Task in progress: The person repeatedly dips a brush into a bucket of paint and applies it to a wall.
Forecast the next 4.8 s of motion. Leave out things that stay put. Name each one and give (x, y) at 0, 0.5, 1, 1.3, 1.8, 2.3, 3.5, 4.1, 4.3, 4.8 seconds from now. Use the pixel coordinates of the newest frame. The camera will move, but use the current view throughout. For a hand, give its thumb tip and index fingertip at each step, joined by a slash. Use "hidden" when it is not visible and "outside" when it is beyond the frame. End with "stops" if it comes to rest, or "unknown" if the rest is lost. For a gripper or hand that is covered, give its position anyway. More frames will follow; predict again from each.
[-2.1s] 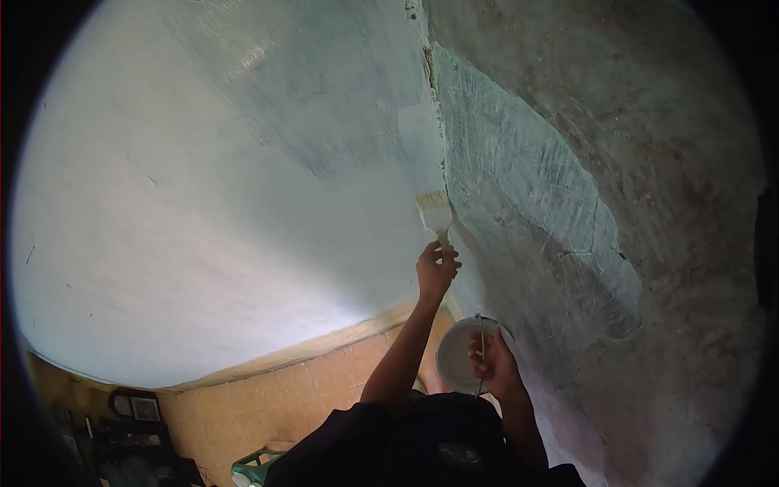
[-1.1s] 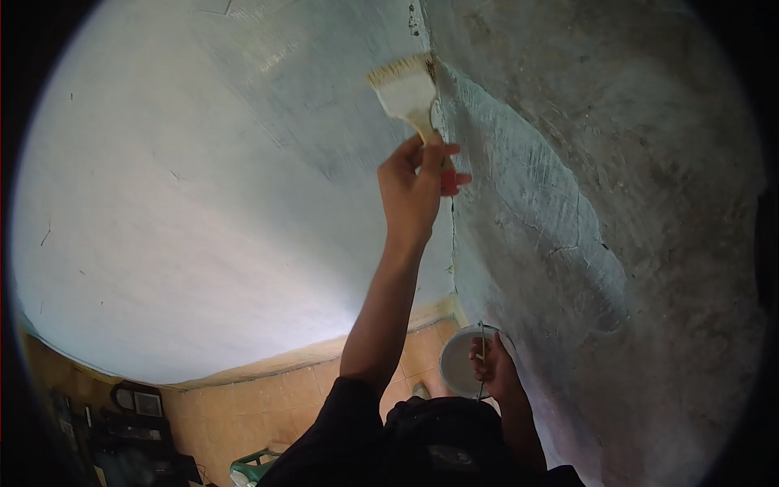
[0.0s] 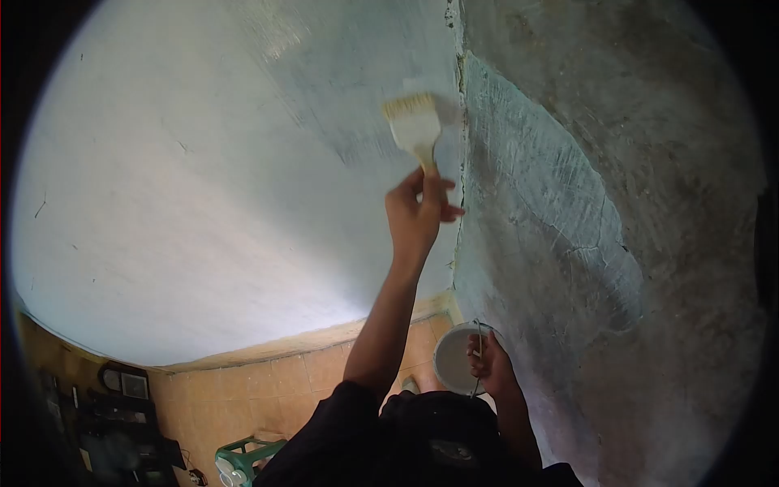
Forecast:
wide paint brush with red-tipped handle: (417, 135) (425, 203) (430, 228) (398, 182) (419, 223) (417, 96) (400, 216) (429, 230) (431, 270) (409, 315)
small gray paint bucket with wire handle: (470, 359) (472, 362) (467, 360) (466, 361) (461, 357) (465, 355) (454, 360) (462, 354) (465, 353) (461, 343)
left hand: (436, 172)/(447, 185) (426, 216)/(436, 228) (438, 251)/(443, 254) (397, 202)/(410, 203) (425, 251)/(431, 252) (431, 136)/(433, 131) (400, 236)/(410, 236) (434, 258)/(436, 257) (430, 286)/(431, 292) (389, 310)/(389, 313)
right hand: (493, 332)/(472, 339) (489, 335)/(470, 341) (489, 334)/(468, 341) (483, 334)/(464, 342) (480, 329)/(463, 337) (481, 328)/(464, 335) (471, 332)/(455, 339) (483, 331)/(465, 336) (485, 330)/(467, 337) (489, 312)/(463, 322)

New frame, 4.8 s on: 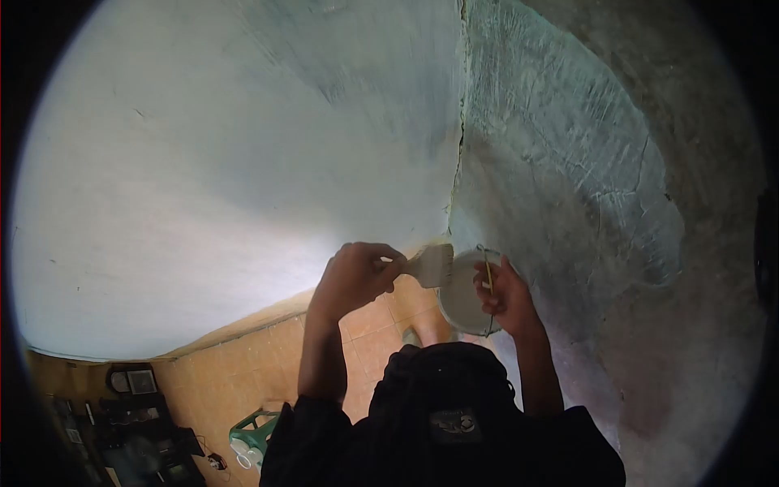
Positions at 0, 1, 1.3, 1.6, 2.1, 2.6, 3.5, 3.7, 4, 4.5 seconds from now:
wide paint brush with red-tipped handle: (422, 267) (449, 288) (450, 287) (448, 282) (439, 282) (391, 184) (366, 144) (352, 90) (376, 109) (423, 207)
small gray paint bucket with wire handle: (477, 292) (462, 287) (465, 287) (467, 284) (474, 276) (465, 262) (474, 281) (474, 285) (474, 285) (482, 288)
left hand: (400, 262)/(399, 265) (444, 269)/(435, 281) (443, 276)/(438, 270) (441, 262)/(430, 268) (411, 301)/(421, 299) (385, 221)/(389, 209) (362, 157)/(381, 157) (352, 113)/(370, 115) (396, 154)/(393, 141) (433, 227)/(431, 226)
right hand: (505, 257)/(477, 269) (500, 236)/(458, 253) (501, 235)/(461, 252) (507, 233)/(468, 251) (512, 228)/(478, 243) (508, 225)/(474, 234) (509, 244)/(480, 253) (508, 248)/(479, 258) (506, 249)/(477, 259) (516, 253)/(488, 262)

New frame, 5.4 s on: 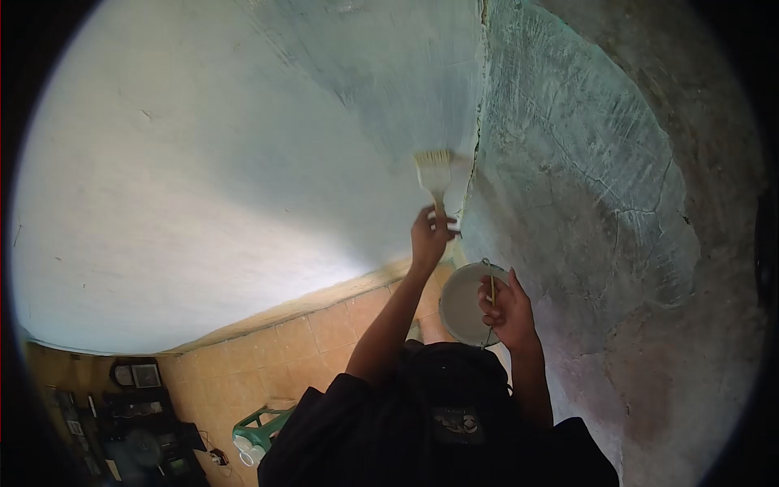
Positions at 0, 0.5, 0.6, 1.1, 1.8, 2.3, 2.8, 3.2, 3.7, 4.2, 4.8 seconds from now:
wide paint brush with red-tipped handle: (435, 181) (360, 156) (330, 123) (405, 197) (359, 57) (437, 201) (450, 94) (454, 184) (446, 114) (451, 163) (456, 176)
small gray paint bucket with wire handle: (480, 304) (482, 303) (481, 303) (471, 308) (485, 308) (494, 313) (501, 313) stops
left hand: (443, 212)/(441, 209) (351, 177)/(369, 175) (323, 153)/(344, 146) (412, 227)/(413, 222) (377, 93)/(393, 84) (447, 225)/(446, 223) (468, 133)/(476, 140) (464, 208)/(467, 210) (464, 154)/(468, 150) (453, 175)/(461, 179) (465, 205)/(465, 204)
right hand: (513, 270)/(483, 281) (514, 269)/(485, 279) (512, 268)/(483, 278) (505, 273)/(476, 285) (513, 273)/(486, 286) (518, 280)/(491, 293) (524, 280)/(498, 291) (524, 278)/(499, 291) (524, 279)/(498, 291) (526, 281)/(500, 293) (529, 285)/(503, 297)

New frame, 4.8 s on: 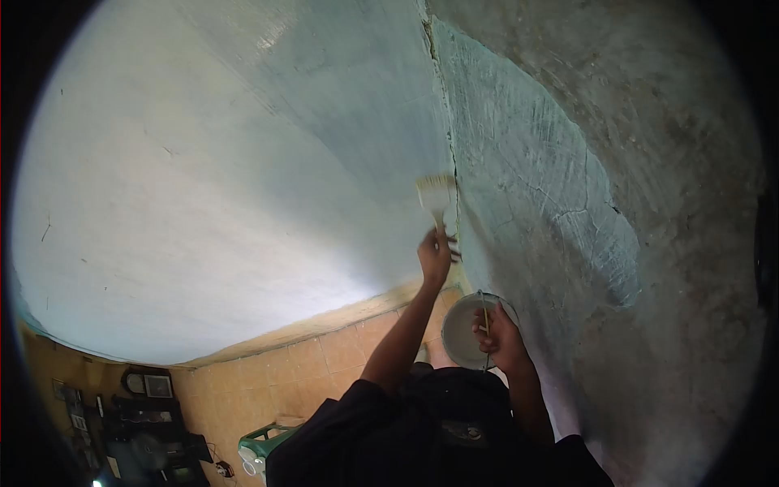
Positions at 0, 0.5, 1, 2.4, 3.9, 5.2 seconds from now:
wide paint brush with red-tipped handle: (436, 202) (440, 167) (438, 170) (359, 277) (399, 296) (370, 295)
small gray paint bucket with wire handle: (478, 331) (483, 333) (481, 328) (435, 314) (399, 292) (395, 293)
left hand: (444, 230)/(447, 229) (442, 177)/(451, 179) (444, 199)/(444, 197) (349, 290)/(352, 288) (401, 276)/(389, 287) (342, 313)/(342, 309)
right hand: (501, 303)/(476, 316) (499, 303)/(479, 316) (497, 299)/(478, 311) (457, 281)/(436, 297) (433, 236)/(394, 258) (427, 242)/(394, 264)

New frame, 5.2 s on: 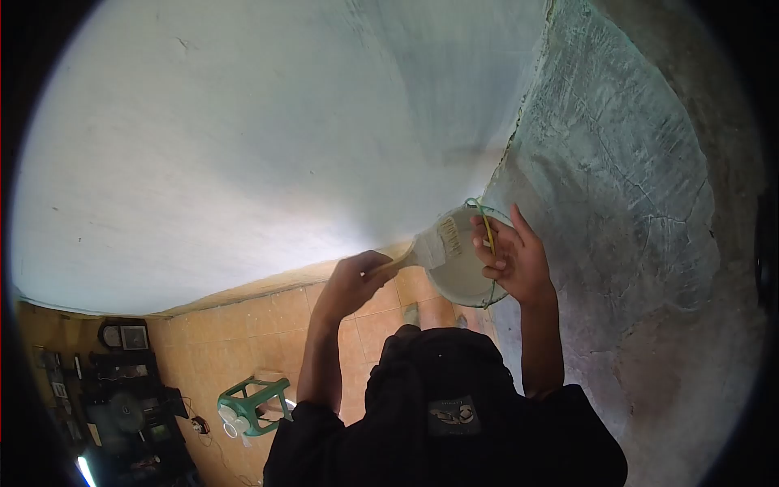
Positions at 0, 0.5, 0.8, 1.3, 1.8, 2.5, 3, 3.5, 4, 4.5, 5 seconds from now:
wide paint brush with red-tipped handle: (425, 251) (409, 219) (368, 125) (395, 182) (392, 166) (369, 91) (416, 206) (363, 89) (397, 187) (399, 128) (409, 161)
small gray paint bucket with wire handle: (473, 256) (464, 252) (466, 261) (484, 271) (480, 279) (480, 280) (485, 281) (472, 284) (473, 284) stops
left hand: (391, 271)/(388, 265) (390, 257)/(391, 244) (377, 167)/(377, 155) (405, 208)/(408, 207) (389, 181)/(403, 185) (388, 134)/(391, 126) (423, 228)/(429, 233) (364, 128)/(382, 124) (402, 216)/(408, 216) (397, 150)/(414, 165) (414, 193)/(417, 189)
right hand: (516, 205)/(475, 223) (509, 205)/(471, 221) (511, 219)/(475, 233) (523, 233)/(491, 244) (511, 241)/(484, 254) (510, 244)/(484, 257) (515, 246)/(491, 258) (501, 249)/(477, 260) (500, 250)/(476, 261) (499, 252)/(475, 264) (501, 256)/(478, 267)

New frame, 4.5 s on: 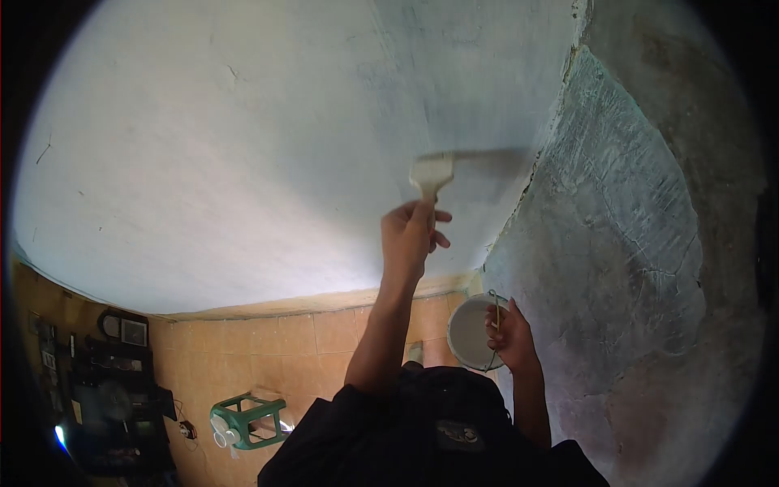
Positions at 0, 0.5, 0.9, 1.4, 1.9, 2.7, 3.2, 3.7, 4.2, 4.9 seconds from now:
wide paint brush with red-tipped handle: (430, 179) (436, 209) (437, 220) (423, 133) (411, 203) (428, 214) (367, 129) (407, 209) (414, 279) (450, 298)
small gray paint bucket with wire handle: (484, 331) (488, 334) (492, 335) (486, 341) (500, 351) (495, 356) (498, 357) (489, 338) (477, 316) (462, 298)
left hand: (427, 199)/(441, 214) (439, 239)/(442, 236) (433, 235)/(441, 237) (425, 180)/(436, 178) (407, 220)/(415, 224) (425, 242)/(433, 245) (361, 174)/(372, 168) (402, 244)/(411, 241) (403, 288)/(399, 282) (443, 301)/(443, 290)
right hand: (513, 300)/(490, 310) (515, 304)/(492, 313) (520, 306)/(498, 315) (515, 308)/(492, 319) (521, 318)/(501, 328) (521, 322)/(502, 333) (522, 322)/(504, 334) (516, 303)/(496, 314) (501, 283)/(479, 295) (498, 263)/(465, 278)

